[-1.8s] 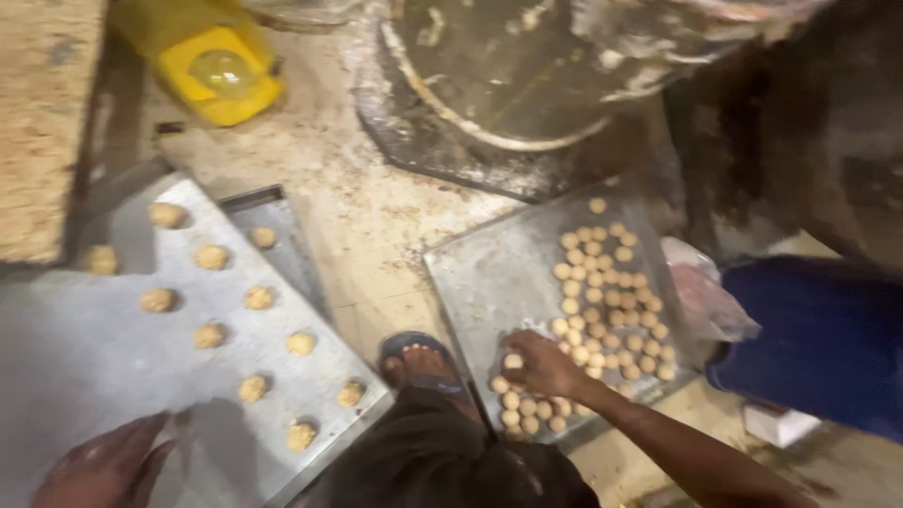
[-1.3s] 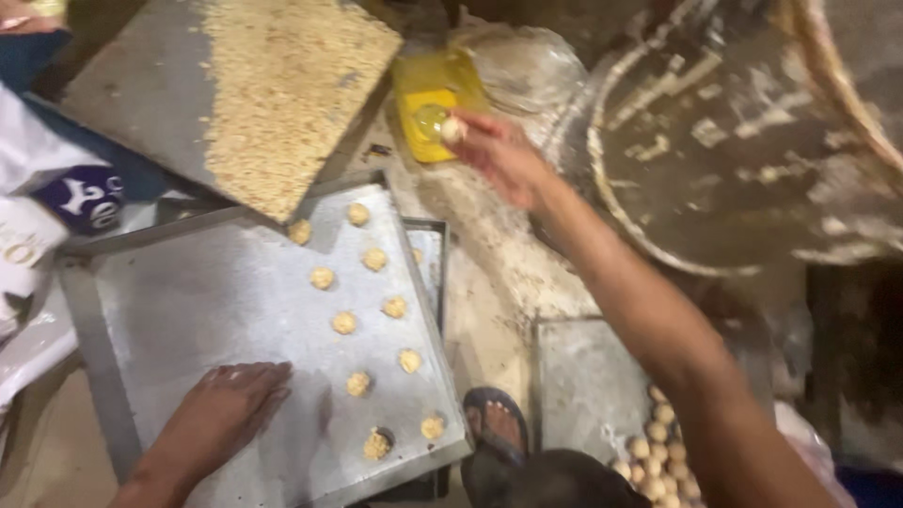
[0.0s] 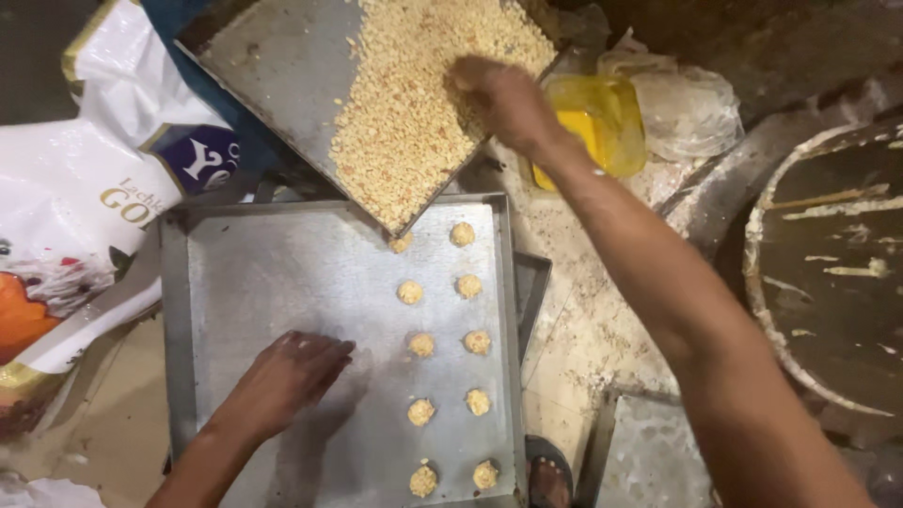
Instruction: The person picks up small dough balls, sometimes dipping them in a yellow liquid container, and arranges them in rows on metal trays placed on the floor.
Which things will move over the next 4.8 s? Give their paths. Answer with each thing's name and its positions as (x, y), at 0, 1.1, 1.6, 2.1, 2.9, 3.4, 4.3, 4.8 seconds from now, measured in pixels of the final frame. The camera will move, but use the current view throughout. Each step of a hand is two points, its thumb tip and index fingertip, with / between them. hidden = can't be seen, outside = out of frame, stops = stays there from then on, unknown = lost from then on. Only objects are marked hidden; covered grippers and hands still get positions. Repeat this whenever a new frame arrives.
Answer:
small dough ball: hidden (458, 113) (346, 246) (341, 243) (359, 221) stops
small dough ball: hidden hidden hidden hidden hidden hidden (598, 126) (579, 109)
left hand: (338, 368)/(346, 347) (366, 311)/(362, 270) (363, 266)/(275, 184) (355, 257)/(300, 184) (366, 237)/(329, 174) unknown
right hand: (476, 91)/(455, 62) (475, 126)/(467, 92) (367, 234)/(348, 203) (446, 105)/(451, 80) (735, 433)/(743, 412) outside (602, 138)/(601, 121) (598, 129)/(593, 132)

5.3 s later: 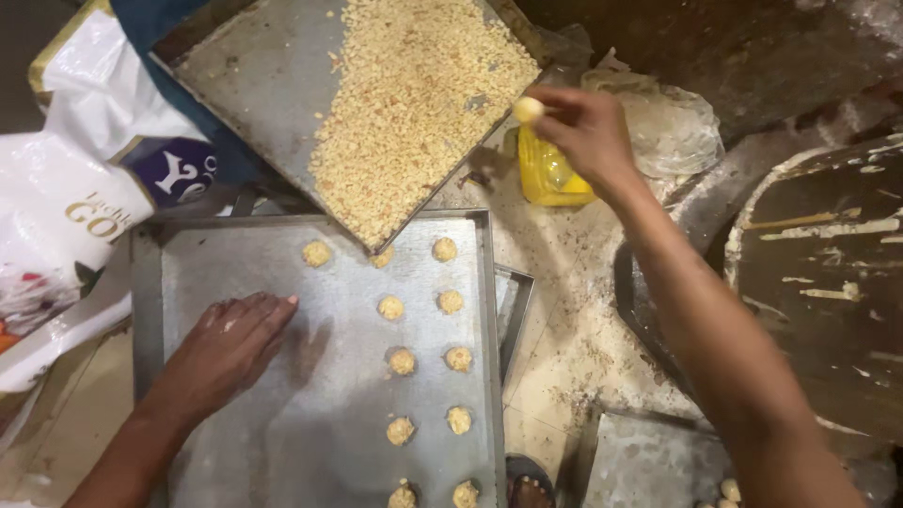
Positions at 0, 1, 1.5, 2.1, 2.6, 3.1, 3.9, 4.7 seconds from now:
small dough ball: (528, 109) (457, 86) (323, 308) (327, 308) (343, 294) stops
metal tray of plain dough balls: (677, 476) (677, 476) (677, 476) (677, 476) (677, 476) (677, 476) outside (668, 447)
left hand: (278, 343)/(288, 299) (260, 355)/(277, 310) (333, 345)/(273, 261) (334, 318)/(306, 249) (363, 327)/(346, 277) (304, 354)/(323, 325) (325, 364)/(345, 341) (310, 407)/(340, 376)
right hand: (532, 120)/(532, 97) (471, 94)/(460, 68) (346, 296)/(327, 277) (405, 324)/(396, 299) outside outside (583, 492)/(580, 499) outside

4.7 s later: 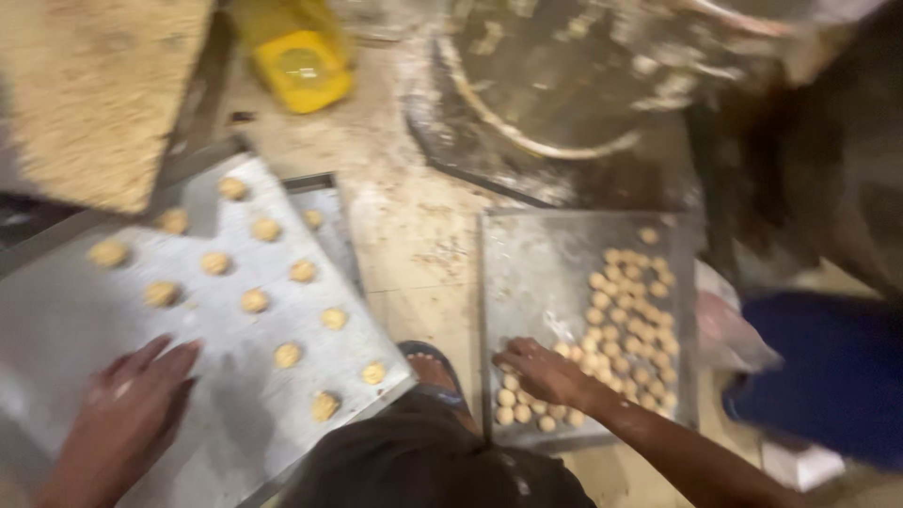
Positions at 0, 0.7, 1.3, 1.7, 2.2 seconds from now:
small dough ball: hidden (198, 352) (195, 406) (193, 435) (191, 465)
left hand: (186, 392)/(191, 351) (156, 320)/(221, 318) (163, 447)/(190, 443) (188, 441)/(203, 435) (204, 433)/(205, 423)
right hand: (527, 375)/(510, 350) (280, 212)/(254, 182) (268, 32)/(268, 22) (248, 30)/(243, 25) (245, 49)/(238, 38)

